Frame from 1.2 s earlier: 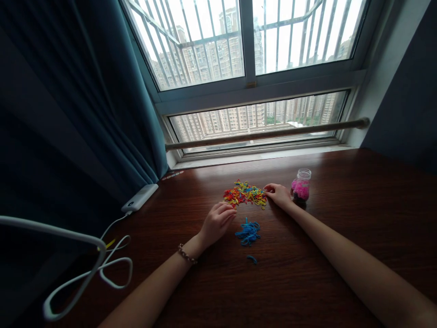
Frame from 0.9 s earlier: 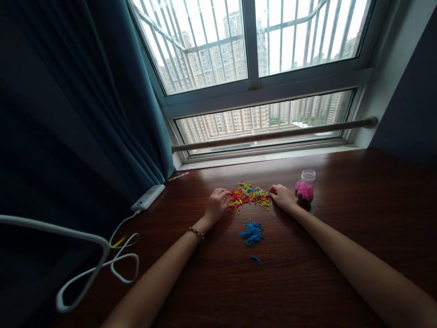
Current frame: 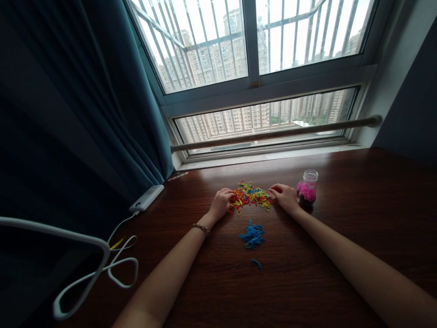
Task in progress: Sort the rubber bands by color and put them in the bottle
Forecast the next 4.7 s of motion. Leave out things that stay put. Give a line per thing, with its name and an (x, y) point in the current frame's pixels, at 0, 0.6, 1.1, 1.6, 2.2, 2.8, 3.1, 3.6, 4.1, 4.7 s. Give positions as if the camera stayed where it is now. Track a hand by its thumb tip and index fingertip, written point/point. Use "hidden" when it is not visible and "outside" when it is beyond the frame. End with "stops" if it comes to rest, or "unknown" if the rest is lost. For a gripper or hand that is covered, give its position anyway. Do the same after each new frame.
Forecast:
blue rubber band: (269, 190) (271, 189) (272, 187) (251, 203) (251, 216) stops
blue rubber band: hidden hidden hidden hidden hidden hidden hidden (241, 198) (241, 197) (238, 224)
left hand: (229, 199)/(237, 197) (232, 196)/(233, 195) (233, 197)/(235, 195) (238, 199)/(239, 199) (247, 204)/(249, 199) (246, 203)/(249, 201) (243, 202)/(247, 201) (242, 200)/(244, 199) (241, 200)/(244, 196) (245, 205)/(248, 204)
right hand: (271, 189)/(270, 191) (272, 188)/(271, 191) (272, 187)/(270, 191) (255, 204)/(254, 206) (269, 193)/(268, 191) (268, 195)/(266, 189) (270, 192)/(269, 185) (273, 190)/(271, 184) (273, 189)/(270, 186) (271, 186)/(269, 188)

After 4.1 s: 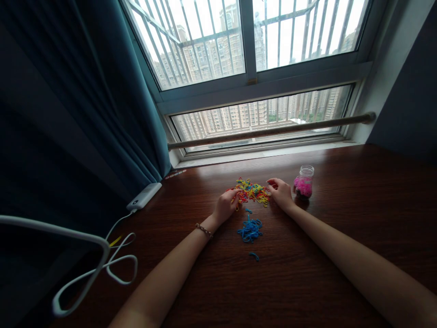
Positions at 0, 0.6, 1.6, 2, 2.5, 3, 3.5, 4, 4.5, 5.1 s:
blue rubber band: (238, 193) (236, 219) stops
blue rubber band: hidden hidden hidden hidden hidden hidden hidden hidden (258, 184) (241, 217)
left hand: (239, 196)/(242, 192) (243, 201)/(245, 200) (243, 201)/(249, 197) (240, 198)/(245, 195) (240, 195)/(243, 193) (245, 201)/(243, 201) (254, 216)/(252, 214) (235, 192)/(238, 190) (234, 185)/(238, 182) (235, 187)/(240, 183)
right hand: (270, 185)/(267, 182) (268, 182)/(266, 184) (270, 188)/(268, 181) (270, 184)/(267, 180) (244, 215)/(241, 216) (266, 188)/(260, 186) (269, 190)/(261, 190) (272, 187)/(264, 185) (265, 188)/(258, 184) (262, 195)/(254, 197)

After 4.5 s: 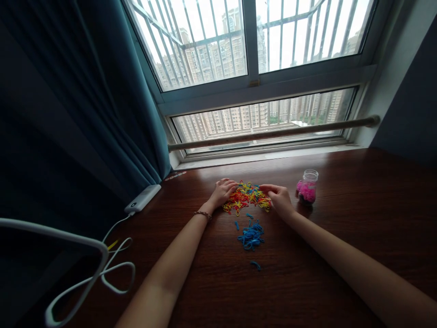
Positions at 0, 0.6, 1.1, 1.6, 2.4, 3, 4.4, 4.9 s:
blue rubber band: (259, 188) (242, 223) stops
blue rubber band: hidden hidden hidden (259, 194) (247, 213) stops
left hand: (234, 188)/(239, 186) (236, 191)/(241, 187) (230, 186)/(232, 184) (236, 190)/(241, 188) (230, 191)/(239, 191) (233, 193)/(241, 192) (247, 196)/(249, 196) (245, 195)/(250, 191)
right hand: (267, 193)/(259, 188) (263, 200)/(255, 202) (266, 197)/(258, 199) (265, 199)/(257, 197) (266, 198)/(259, 199) (261, 194)/(258, 195) (270, 195)/(262, 193) (271, 195)/(262, 192)

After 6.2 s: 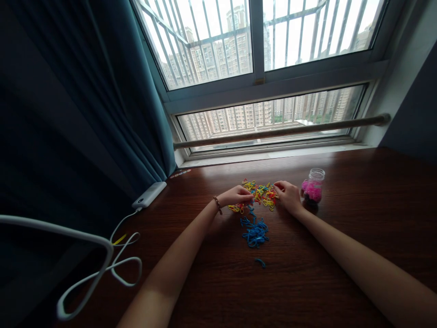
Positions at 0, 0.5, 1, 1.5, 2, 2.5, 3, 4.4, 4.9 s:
left hand: (255, 198)/(251, 206) (247, 188)/(248, 190) (245, 196)/(254, 194) (249, 190)/(248, 190) (255, 197)/(256, 197) (248, 196)/(257, 190) (250, 196)/(255, 195) (246, 192)/(249, 187) (252, 195)/(254, 185)
right hand: (275, 186)/(273, 187) (256, 207)/(256, 210) (260, 202)/(261, 209) (272, 188)/(267, 188) (271, 190)/(265, 191) (270, 184)/(264, 190) (257, 209)/(258, 221) unknown

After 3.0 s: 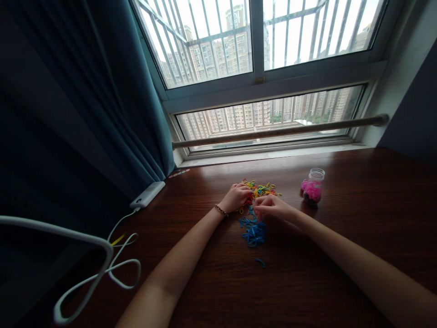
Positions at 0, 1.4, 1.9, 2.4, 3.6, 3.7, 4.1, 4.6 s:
left hand: (250, 196)/(255, 195) (246, 192)/(248, 187) (252, 195)/(253, 185) (253, 194)/(254, 185) (254, 200)/(253, 202) (255, 200)/(255, 204) (245, 192)/(252, 188) (243, 196)/(251, 196)

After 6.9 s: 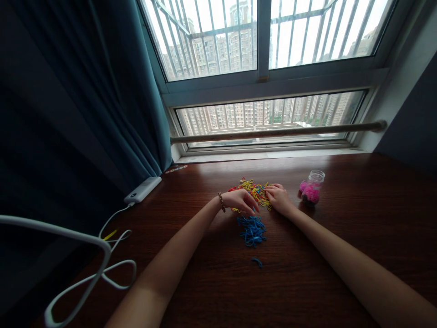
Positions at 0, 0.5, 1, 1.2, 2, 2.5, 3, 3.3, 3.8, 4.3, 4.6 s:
left hand: (254, 216)/(259, 214) (242, 195)/(250, 197) (241, 191)/(244, 190) (243, 191)/(243, 190) (253, 199)/(253, 197) (252, 193)/(257, 192) (250, 195)/(254, 194) (251, 199)/(261, 195) (249, 190)/(250, 190) (244, 185)/(244, 185) (258, 199)/(257, 197)
right hand: (267, 192)/(262, 192) (267, 192)/(262, 195) (271, 188)/(267, 188) (266, 189)/(264, 187) (265, 191)/(260, 187) (265, 195)/(257, 193) (273, 191)/(263, 189) (269, 199)/(265, 207) (273, 192)/(266, 196) (267, 196)/(259, 198) (272, 192)/(262, 191)

